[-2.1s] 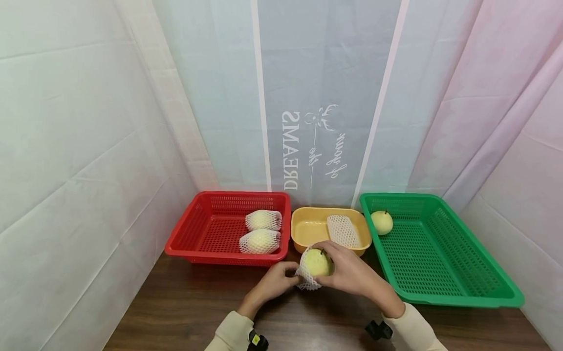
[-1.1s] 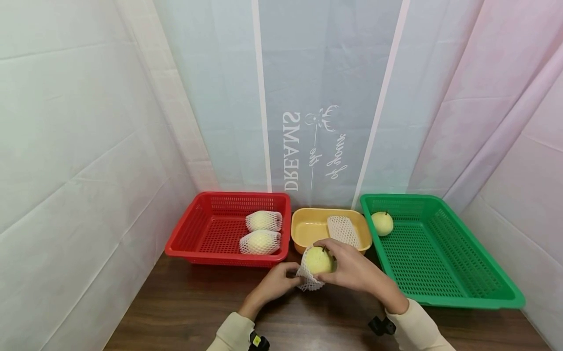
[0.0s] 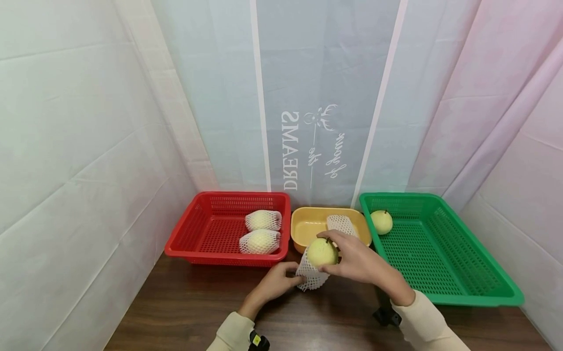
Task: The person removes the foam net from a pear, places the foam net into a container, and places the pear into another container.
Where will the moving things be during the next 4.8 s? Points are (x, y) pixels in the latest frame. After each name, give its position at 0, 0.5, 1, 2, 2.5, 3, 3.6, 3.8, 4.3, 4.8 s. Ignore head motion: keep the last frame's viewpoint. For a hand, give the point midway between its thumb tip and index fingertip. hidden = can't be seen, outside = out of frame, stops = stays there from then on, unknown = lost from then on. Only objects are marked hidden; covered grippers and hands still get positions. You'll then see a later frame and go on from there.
yellow pear: (322, 253) (323, 250) (327, 245) (332, 233) (334, 229) (337, 225) (344, 222) (347, 221) (354, 219) (361, 218)
right hand: (323, 256) (324, 251) (328, 247) (333, 233) (335, 229) (338, 226) (346, 222) (349, 221) (355, 218) (362, 217)

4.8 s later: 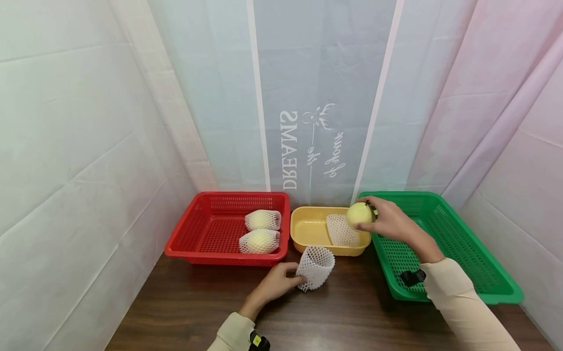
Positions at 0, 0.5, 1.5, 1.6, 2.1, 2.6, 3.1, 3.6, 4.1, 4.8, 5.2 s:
yellow pear: (360, 216) (367, 215) (379, 212) (380, 213) (385, 214) (394, 214) (399, 214) (402, 217) (403, 219) stops
right hand: (362, 216) (369, 212) (381, 210) (382, 210) (389, 210) (397, 211) (405, 210) (409, 212) (411, 213) (411, 217) (413, 220)

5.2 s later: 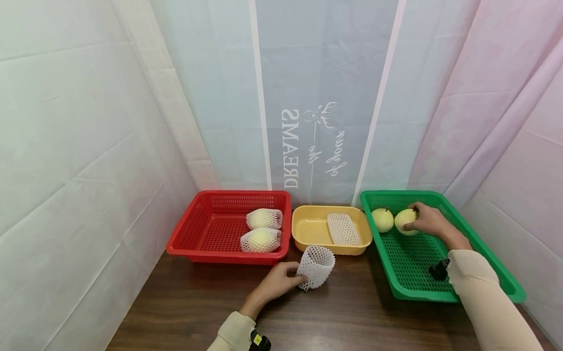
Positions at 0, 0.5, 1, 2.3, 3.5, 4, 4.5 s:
right hand: (414, 219) (415, 221) (417, 224) (417, 225) (410, 212) (402, 211) (388, 212)

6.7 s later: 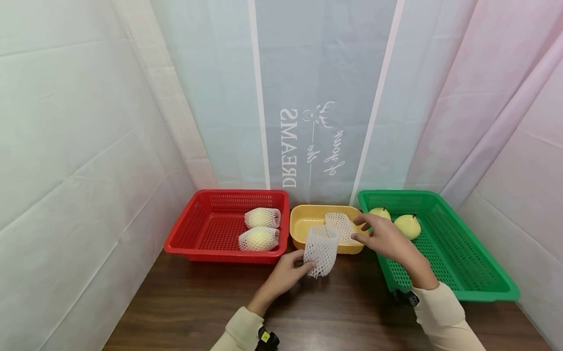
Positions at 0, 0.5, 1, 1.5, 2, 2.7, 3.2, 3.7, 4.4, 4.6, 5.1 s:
white foam net: (320, 251) (327, 241) (329, 230) (328, 221) (326, 218) (325, 219) (323, 221) (320, 222) stops
left hand: (321, 261) (328, 254) (329, 245) (330, 233) (329, 230) (322, 228) (320, 226) (318, 232) (318, 240) (318, 239) (320, 234)
right hand: (357, 231) (359, 233) (360, 235) (363, 230) (368, 228) (366, 228) (354, 228) (344, 234) (340, 237) (339, 237) (334, 237)

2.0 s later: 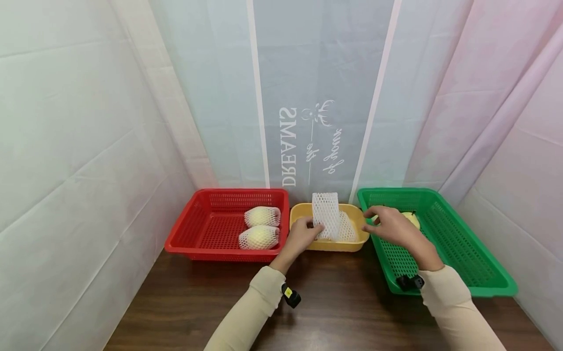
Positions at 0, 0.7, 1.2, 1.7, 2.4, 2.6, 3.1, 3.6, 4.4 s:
left hand: (328, 228) (322, 226) (320, 224) (318, 230) (318, 238) (318, 237) (320, 232) (321, 221) (311, 215)
right hand: (368, 226) (366, 226) (353, 226) (344, 232) (339, 235) (338, 235) (334, 235) (331, 233) (316, 228)

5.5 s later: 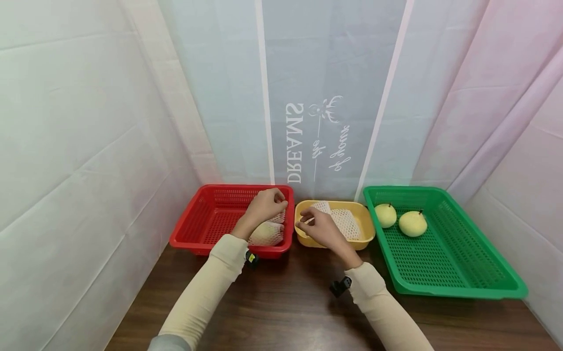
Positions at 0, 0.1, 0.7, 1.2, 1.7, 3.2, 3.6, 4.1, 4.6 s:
left hand: (290, 203) (287, 202) (279, 201) (276, 202) (274, 203) (273, 210) stops

